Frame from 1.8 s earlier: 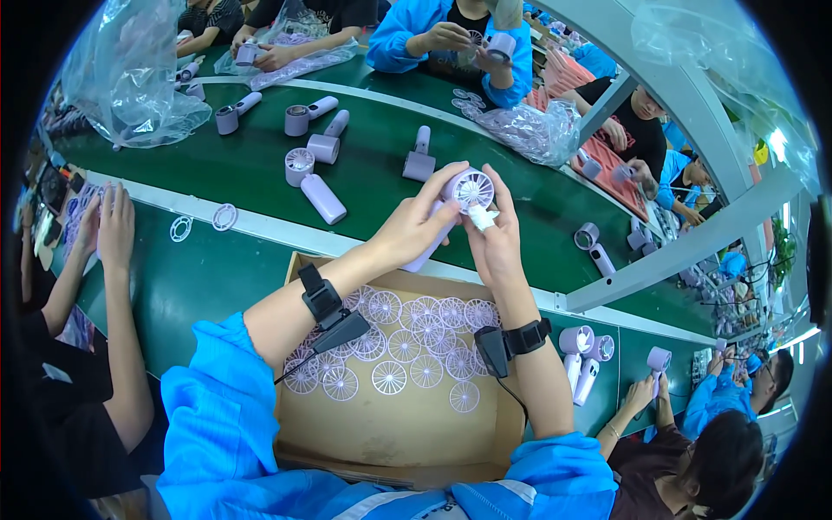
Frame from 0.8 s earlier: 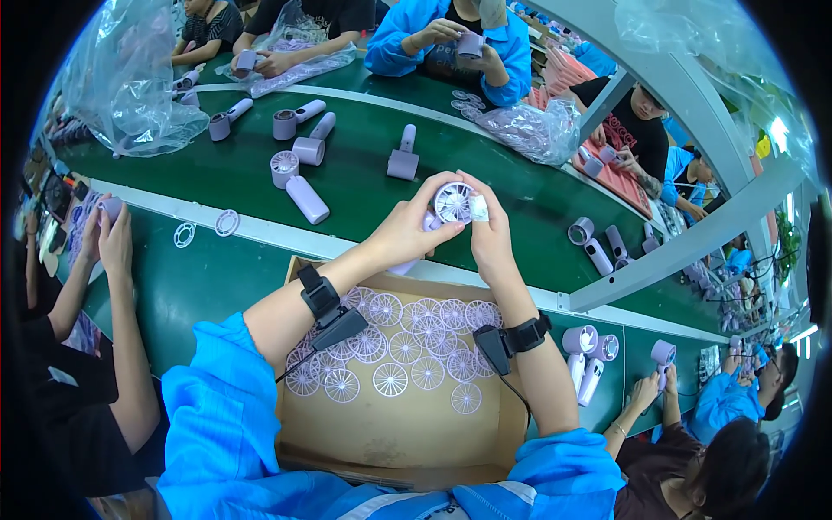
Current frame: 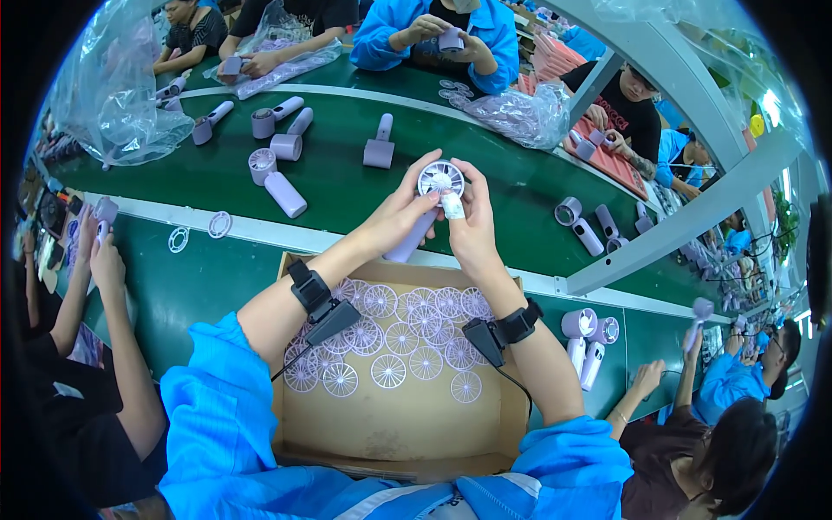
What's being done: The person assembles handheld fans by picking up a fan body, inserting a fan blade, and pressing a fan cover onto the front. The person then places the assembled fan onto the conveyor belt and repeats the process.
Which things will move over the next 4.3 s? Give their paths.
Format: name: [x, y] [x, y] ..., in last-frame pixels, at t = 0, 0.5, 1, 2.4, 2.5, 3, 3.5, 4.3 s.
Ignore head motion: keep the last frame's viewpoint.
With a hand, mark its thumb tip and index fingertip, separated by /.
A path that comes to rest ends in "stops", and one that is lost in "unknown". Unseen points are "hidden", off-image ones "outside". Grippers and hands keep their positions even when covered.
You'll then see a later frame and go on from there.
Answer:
lilac handheld fan: [425, 211] [391, 188] [356, 167] stops
lilac handheld fan: [577, 224] [577, 224] [552, 212] [381, 173] [380, 170] [384, 164] [381, 175] [409, 206]
round spoked fan cover: hidden hidden hidden [446, 193] [464, 187] [461, 191] [455, 188] [446, 179]
left hand: [438, 195]/[438, 157] [406, 192]/[403, 167] [436, 219]/[439, 214] [432, 177]/[399, 131] [439, 186]/[404, 128] [446, 189]/[401, 121] [438, 183]/[397, 124] [441, 208]/[435, 150]
right hand: [442, 194]/[452, 161] [537, 171]/[534, 161] [553, 226]/[565, 223] [455, 189]/[454, 179] [468, 188]/[469, 177] [464, 190]/[458, 178] [472, 189]/[451, 178] [449, 202]/[445, 179]

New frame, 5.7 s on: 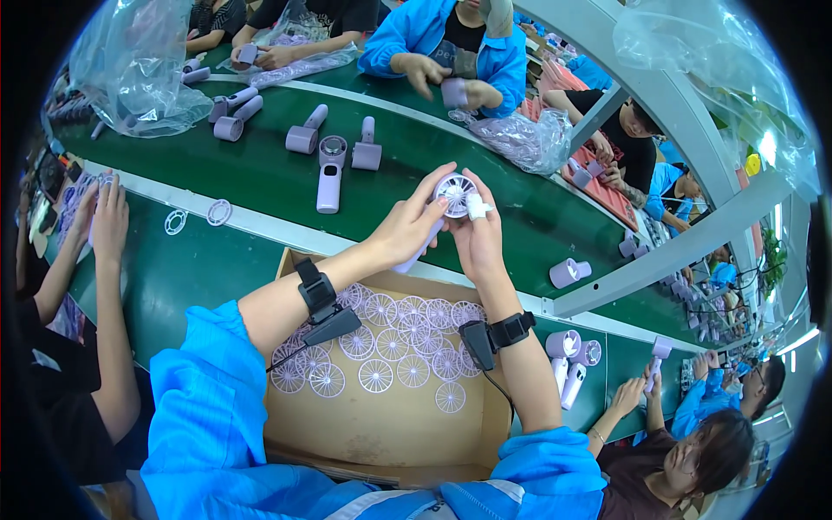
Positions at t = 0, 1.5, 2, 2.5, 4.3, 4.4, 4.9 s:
lilac handheld fan: [435, 218] [331, 182] stops
lilac handheld fan: [569, 272] [410, 176] [397, 179] [412, 183] [429, 208] stops
left hand: [443, 199]/[451, 169] [426, 198]/[408, 163] [415, 180]/[384, 139] [439, 190]/[412, 128] [436, 215]/[435, 154] stops
right hand: [464, 196]/[461, 174] [406, 285]/[386, 266] [382, 309]/[351, 292] [457, 202]/[459, 189] [444, 214]/[452, 184] stops

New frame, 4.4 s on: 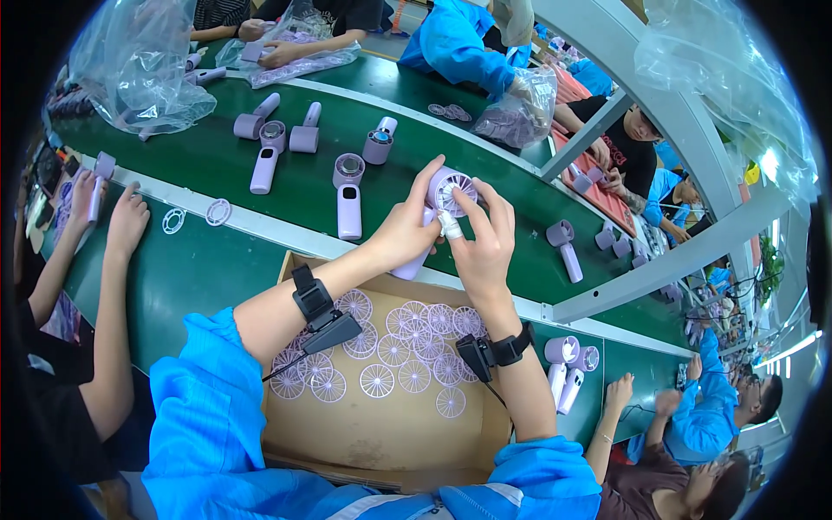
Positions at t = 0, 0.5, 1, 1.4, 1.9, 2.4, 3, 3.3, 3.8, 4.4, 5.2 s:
lilac handheld fan: [434, 214] [431, 214] [438, 226] [453, 229] [460, 218] [440, 230] [442, 235] [443, 233] [363, 180] stops
lilac handheld fan: [566, 248] [566, 248] [566, 248] [566, 248] [566, 248] [566, 248] [566, 248] [566, 248] [530, 233] [398, 170] [433, 199]
round spoked fan cover: [456, 192] [457, 193] [457, 191] [467, 201] [466, 216] [458, 207] [458, 208] [457, 205] hidden hidden hidden
left hand: [442, 220]/[440, 159] [443, 219]/[440, 160] [455, 229]/[452, 170] [452, 199]/[466, 169] [458, 212]/[470, 179] [442, 195]/[457, 179] [456, 229]/[463, 179] [455, 221]/[452, 178] [432, 211]/[432, 206] [418, 187]/[404, 169] [450, 207]/[420, 141]
right hand: [449, 220]/[458, 191] [447, 219]/[456, 194] [463, 204]/[464, 180] [470, 207]/[475, 179] [478, 203]/[464, 191] [465, 204]/[461, 182] [478, 201]/[466, 183] [480, 197]/[469, 180] [526, 250]/[538, 240] [364, 329]/[349, 305] [476, 213]/[485, 196]

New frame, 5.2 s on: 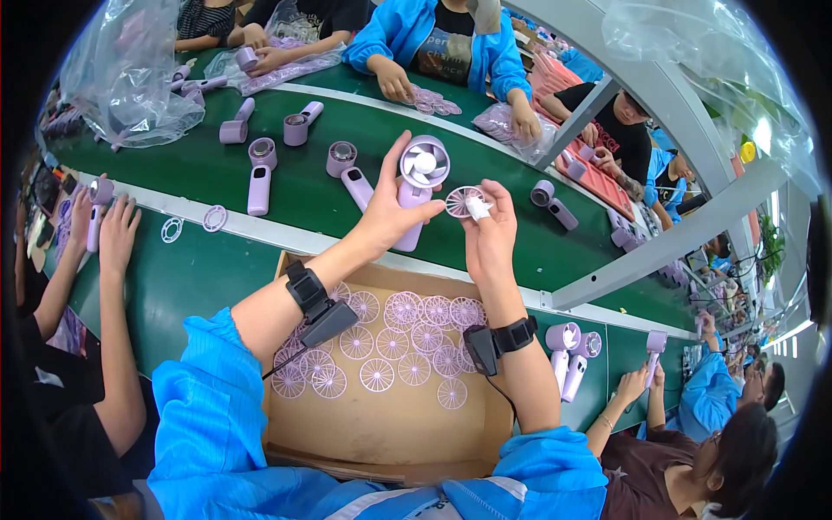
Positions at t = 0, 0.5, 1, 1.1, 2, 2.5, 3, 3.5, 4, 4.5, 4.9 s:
lilac handheld fan: [417, 187] [420, 188] [411, 193] [412, 202] [424, 208] [429, 215] [430, 213] [330, 167] stops
lilac handheld fan: hidden hidden hidden hidden hidden [573, 222] [573, 222] [568, 217] [564, 213] [399, 181] [399, 187]
round spoked fan cover: [465, 201] [455, 201] [460, 190] [462, 192] [447, 192] [450, 187] [455, 194] hidden hidden hidden hidden
left hand: [439, 197]/[406, 135] [444, 204]/[411, 137] [430, 189]/[394, 136] [430, 203]/[412, 149] [432, 221]/[439, 163] [438, 200]/[444, 164] [445, 205]/[454, 171] [423, 207]/[430, 190] [429, 212]/[436, 209] [423, 184]/[428, 174] [421, 185]/[391, 141]
right hand: [467, 202]/[474, 184] [460, 204]/[473, 187] [447, 213]/[457, 183] [451, 213]/[465, 182] [442, 217]/[448, 187] [452, 200]/[455, 171] [472, 191]/[468, 172] [571, 227]/[586, 232] [556, 224]/[571, 224] [425, 315]/[411, 286] [348, 337]/[331, 323]

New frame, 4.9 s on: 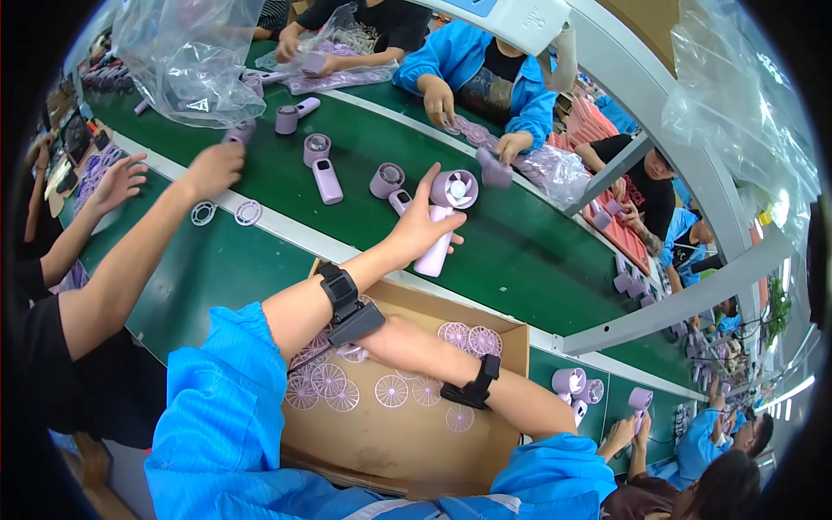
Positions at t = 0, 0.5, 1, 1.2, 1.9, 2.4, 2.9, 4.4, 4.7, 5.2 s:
lilac handheld fan: [445, 217] [447, 201] [457, 205] [457, 205] [464, 229] [464, 235] [471, 244] [396, 216] stops
left hand: [462, 217]/[438, 167] [459, 204]/[433, 153] [473, 221]/[445, 148] [475, 221]/[446, 148] [469, 237]/[468, 177] [470, 242]/[473, 184] [474, 229]/[480, 197] [432, 274]/[438, 262] [427, 274]/[432, 264] [415, 256]/[416, 250]
right hand: [366, 350]/[351, 334] [468, 229]/[467, 218] [481, 225]/[481, 214] [492, 223]/[482, 211] [474, 230]/[489, 206] [473, 234]/[486, 209] [487, 224]/[489, 198] [440, 282]/[430, 271] [441, 279]/[431, 272] [434, 255]/[427, 257]

